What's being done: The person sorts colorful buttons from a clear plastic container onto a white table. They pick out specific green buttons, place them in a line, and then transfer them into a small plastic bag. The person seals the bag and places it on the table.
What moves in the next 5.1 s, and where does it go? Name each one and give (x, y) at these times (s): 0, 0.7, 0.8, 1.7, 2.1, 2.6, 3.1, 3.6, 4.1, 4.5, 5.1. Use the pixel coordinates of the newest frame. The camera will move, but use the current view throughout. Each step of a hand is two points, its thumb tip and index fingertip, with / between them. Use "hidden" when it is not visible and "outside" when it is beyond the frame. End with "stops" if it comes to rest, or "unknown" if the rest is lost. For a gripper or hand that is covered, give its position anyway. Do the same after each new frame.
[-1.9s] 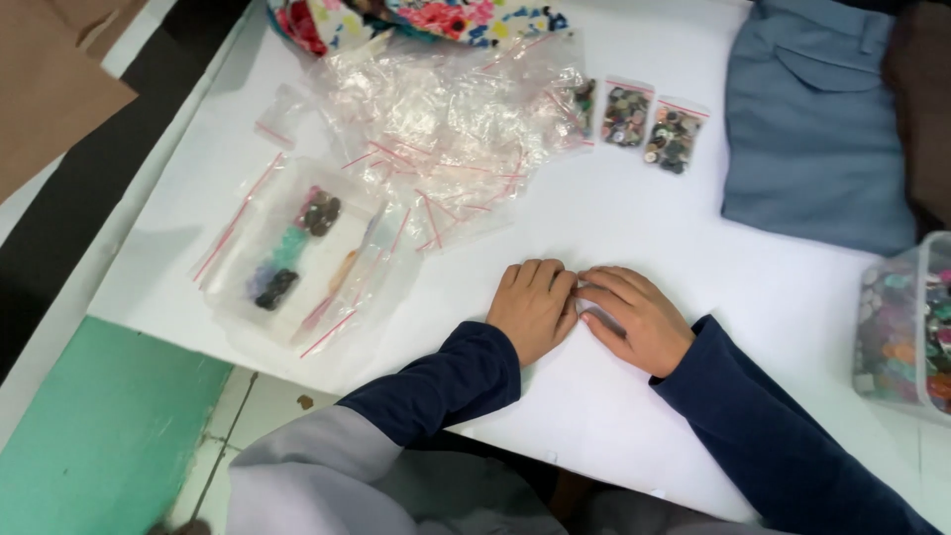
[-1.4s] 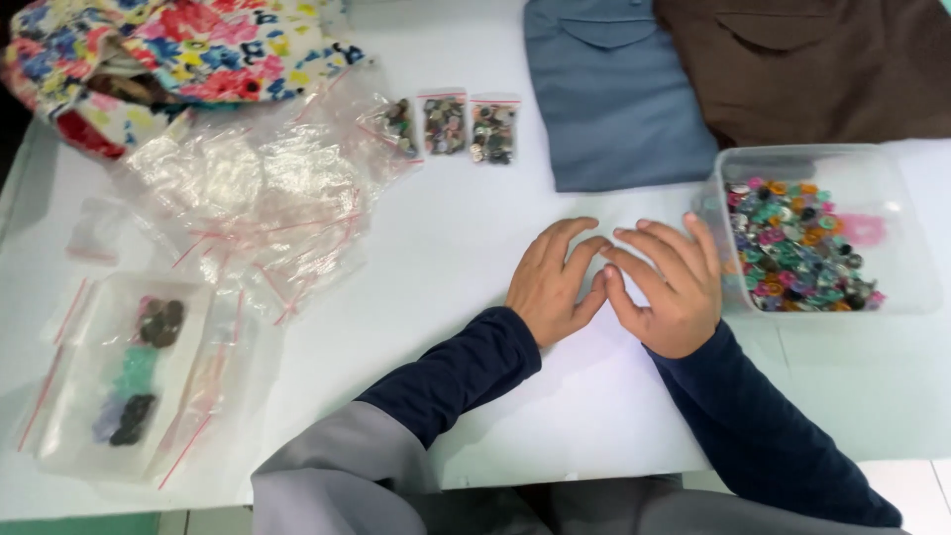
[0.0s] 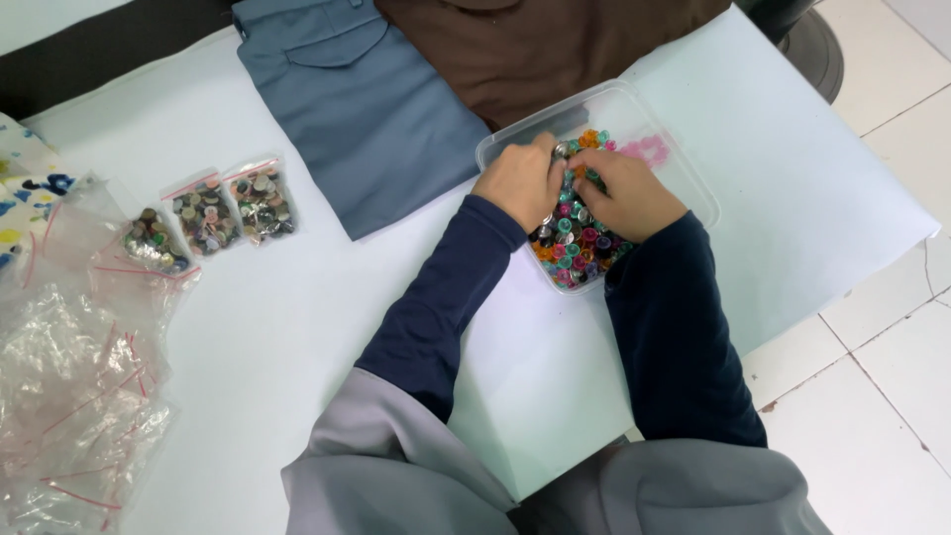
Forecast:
left hand: (559, 164)/(547, 159) (558, 156)/(558, 133) (571, 175)/(567, 133) (546, 193)/(545, 201) (533, 186)/(546, 194) (560, 192)/(564, 175) (546, 191)/(559, 153) (570, 183)/(582, 170) (564, 175)/(566, 168) (555, 166)/(558, 163) (548, 171)/(558, 165)
right hand: (575, 183)/(568, 170) (557, 200)/(555, 178) (572, 181)/(565, 163) (571, 224)/(567, 165) (579, 186)/(579, 173) (577, 168)/(594, 172) (600, 164)/(589, 144) (583, 174)/(591, 176) (577, 157)/(588, 206) (587, 153)/(600, 191) (599, 164)/(584, 145)

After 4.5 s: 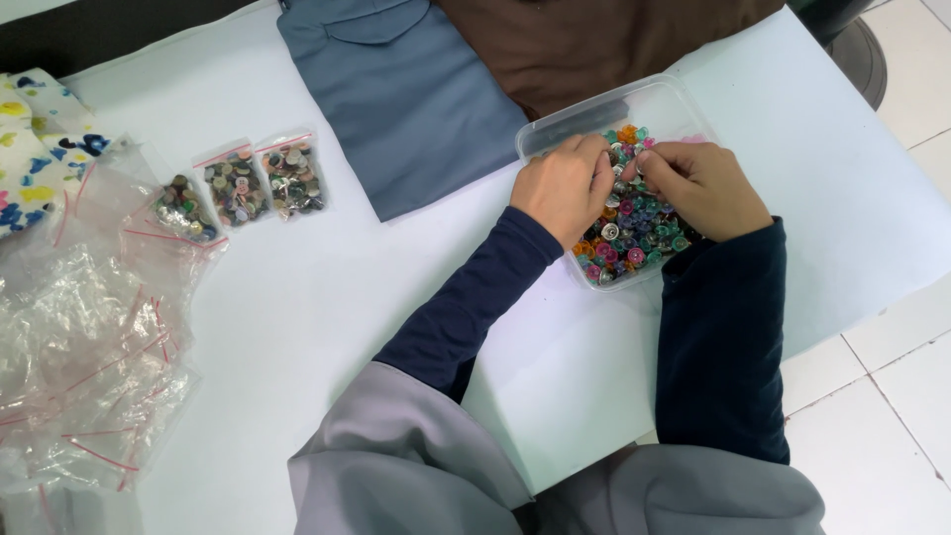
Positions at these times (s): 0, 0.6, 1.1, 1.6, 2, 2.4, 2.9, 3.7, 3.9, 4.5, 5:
green button: hidden hidden hidden hidden (567, 148) (471, 219) (414, 280) (426, 272) (426, 265) stops
green button: hidden hidden hidden hidden (622, 142) (617, 128) (450, 258) (478, 245) stops
left hand: (603, 161)/(604, 158) (597, 165)/(608, 160) (612, 172)/(624, 125) (602, 169)/(610, 154) (564, 157)/(565, 142) (473, 227)/(475, 212) (421, 284)/(406, 281) (416, 279)/(415, 277) (417, 277)/(412, 277) (421, 277)/(416, 269) (438, 242)/(430, 222)
right hand: (636, 150)/(645, 190) (646, 162)/(633, 141) (635, 169)/(633, 143) (611, 175)/(615, 163) (627, 149)/(628, 141) (612, 134)/(613, 126) (442, 267)/(438, 269) (460, 255)/(457, 245) (461, 255)/(457, 246) (460, 253)/(455, 244) (494, 227)/(473, 216)

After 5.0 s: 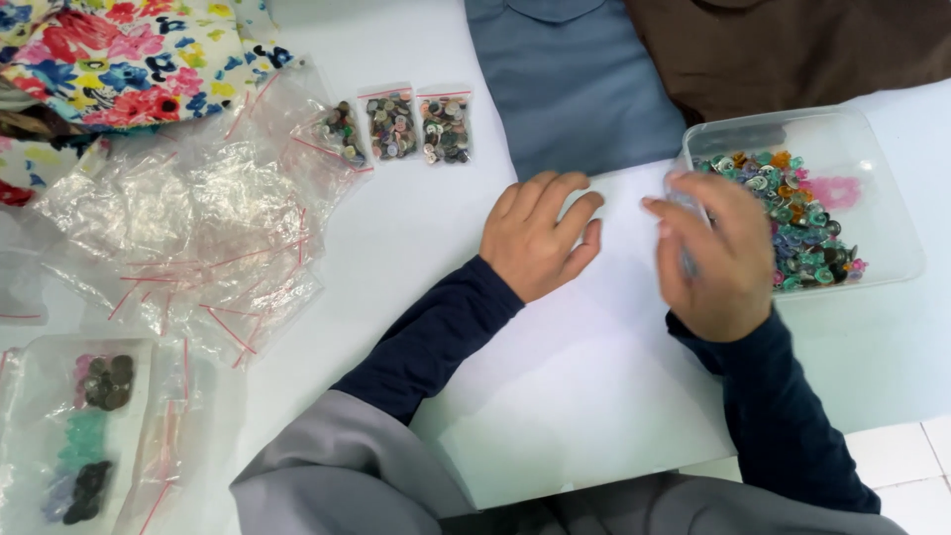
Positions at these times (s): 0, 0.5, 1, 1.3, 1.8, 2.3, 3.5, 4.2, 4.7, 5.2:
green button: hidden hidden hidden hidden hidden hidden (683, 176) (460, 243) stops
green button: hidden hidden hidden hidden hidden hidden (715, 182) (492, 239) (490, 236) (495, 231)
left hand: (594, 221)/(596, 201) (720, 180)/(718, 172) (711, 187)/(713, 188) (711, 187)/(705, 202) (721, 174)/(719, 185) (737, 167)/(727, 183) (704, 182)/(708, 161) (469, 248)/(450, 238) (472, 249)/(451, 234) (461, 253)/(454, 235)
right hand: (666, 218)/(649, 202) (777, 199)/(742, 164) (745, 219)/(743, 189) (759, 202)/(743, 197) (787, 182)/(757, 187) (796, 188)/(776, 180) (701, 208)/(721, 191) (486, 240)/(487, 232) (486, 240)/(486, 232) (505, 245)/(503, 223)

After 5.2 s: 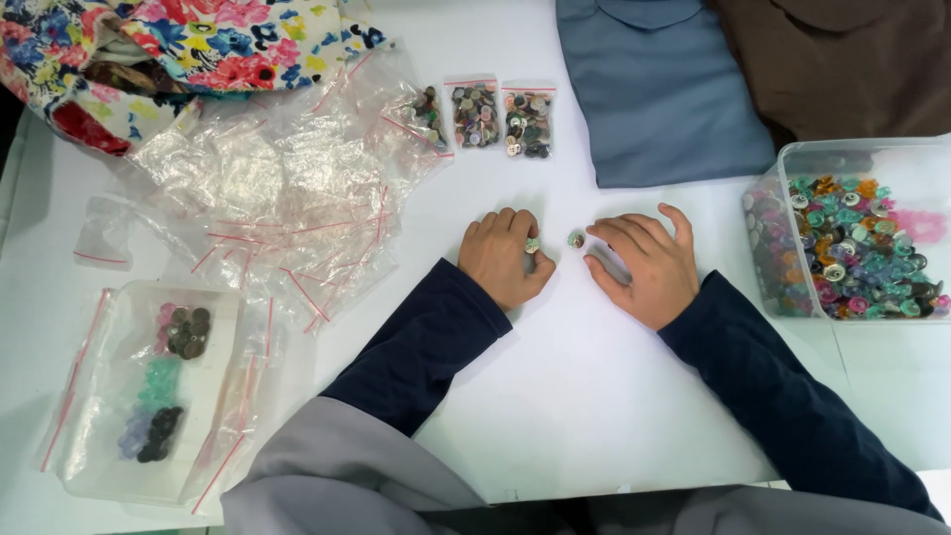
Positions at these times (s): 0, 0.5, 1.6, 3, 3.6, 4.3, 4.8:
green button: (576, 239) (576, 239) (611, 239) (571, 243) stops
left hand: (537, 256)/(531, 238) (538, 255)/(536, 224) (567, 251)/(569, 246) (800, 262)/(823, 205) (795, 202)/(806, 185) (808, 222)/(826, 203) (786, 236)/(795, 227)
right hand: (587, 253)/(589, 231) (622, 256)/(619, 243) (612, 243)/(613, 240) (821, 282)/(831, 205) (870, 226)/(869, 205) (874, 234)/(854, 200) (874, 226)/(884, 222)

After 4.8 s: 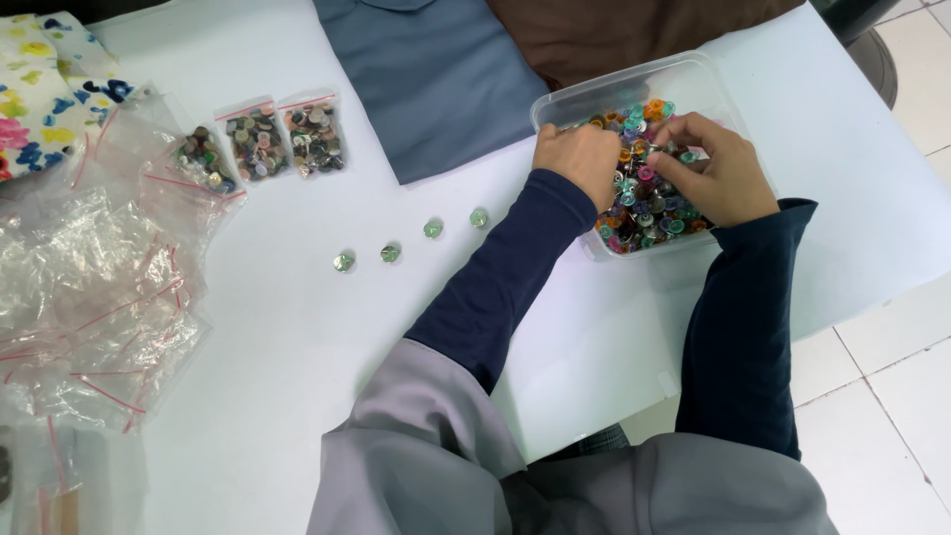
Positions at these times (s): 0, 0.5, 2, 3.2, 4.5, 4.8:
green button: hidden (656, 150) (595, 152) (491, 238) stops
left hand: (598, 182)/(602, 172) (593, 184)/(615, 173) (455, 250)/(459, 246) (441, 259)/(447, 259) (599, 188)/(609, 173) (601, 171)/(601, 167)
right hand: (649, 156)/(658, 151) (655, 157)/(665, 148) (608, 153)/(609, 148) (497, 248)/(494, 243) (633, 191)/(613, 163) (630, 178)/(620, 167)

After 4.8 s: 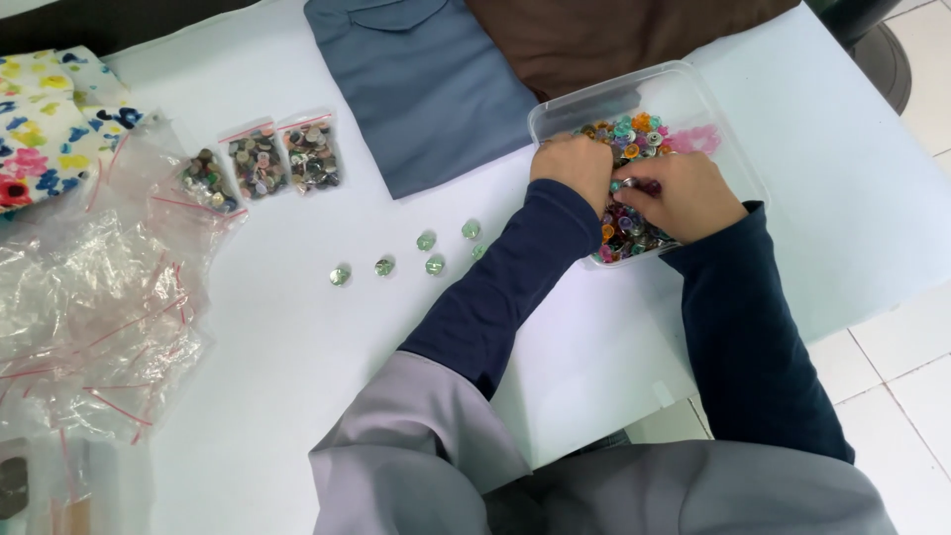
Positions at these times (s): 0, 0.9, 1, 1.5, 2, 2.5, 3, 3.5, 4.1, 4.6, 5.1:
green button: hidden hidden hidden (625, 139) hidden hidden hidden hidden hidden (355, 295) (355, 295)
green button: hidden (657, 178) (660, 175) (659, 153) (505, 234) (416, 299) (413, 288) (406, 284) stops
left hand: (594, 185)/(593, 181) (585, 193)/(585, 186) (575, 180)/(583, 183) (595, 150)/(602, 159) (444, 277)/(440, 279) (368, 310)/(365, 306) (356, 318)/(354, 312) (354, 316)/(348, 310) (356, 315)/(349, 308) (583, 214)/(581, 182) (651, 243)/(629, 126)
right hand: (621, 193)/(610, 182) (654, 183)/(625, 164) (661, 179)/(629, 158) (656, 158)/(637, 148) (499, 247)/(491, 241) (404, 310)/(408, 309) (408, 301)/(403, 302) (398, 300)/(395, 299) (391, 305)/(389, 297) (627, 191)/(625, 144) (651, 242)/(635, 133)

